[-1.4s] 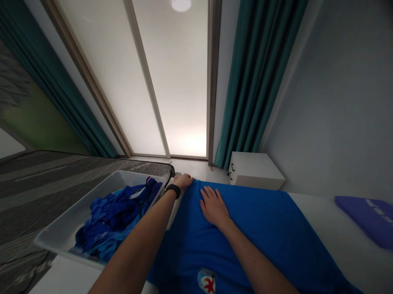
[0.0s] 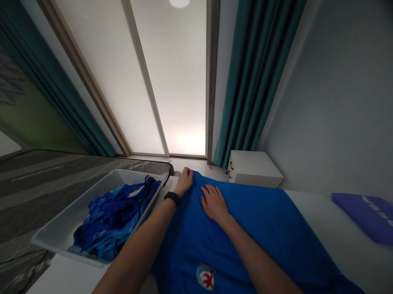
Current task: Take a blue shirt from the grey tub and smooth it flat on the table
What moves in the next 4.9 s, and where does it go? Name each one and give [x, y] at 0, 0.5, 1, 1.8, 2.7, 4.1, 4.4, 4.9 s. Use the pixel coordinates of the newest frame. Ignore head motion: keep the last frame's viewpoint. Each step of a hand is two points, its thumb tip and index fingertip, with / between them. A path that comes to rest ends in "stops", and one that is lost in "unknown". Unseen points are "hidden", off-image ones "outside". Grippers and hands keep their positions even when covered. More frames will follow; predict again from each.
left hand: [191, 173]/[191, 174] [188, 176]/[192, 175] [190, 179]/[193, 177] [191, 173]/[192, 172] [185, 176]/[188, 175] [189, 174]/[191, 174] [189, 177]/[190, 174] [195, 181]/[192, 173]
right hand: [203, 196]/[201, 187] [205, 196]/[203, 188] [221, 192]/[216, 186] unknown

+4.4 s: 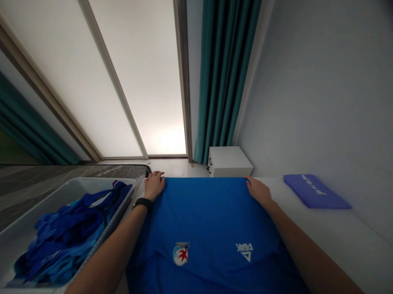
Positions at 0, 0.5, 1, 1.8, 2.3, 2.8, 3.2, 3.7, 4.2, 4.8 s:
blue T-shirt with chest logos: [211, 232] [209, 230] [211, 230] [210, 228] [209, 228] [208, 229] [209, 229] [210, 234] [211, 238] [212, 240]
left hand: [164, 178]/[165, 175] [170, 181]/[168, 173] [179, 190]/[174, 180] [190, 200]/[187, 187] [201, 220]/[198, 202] [201, 222]/[199, 204] [200, 222]/[200, 207] [202, 275]/[207, 241] outside/[202, 260] outside/[201, 270]
right hand: [248, 182]/[245, 178] [240, 186]/[241, 179] [238, 187]/[242, 178] [223, 204]/[228, 190] [215, 219]/[221, 202] [215, 220]/[218, 202] [215, 223]/[217, 204] [216, 252]/[215, 224] outside/[220, 251] outside/[227, 261]

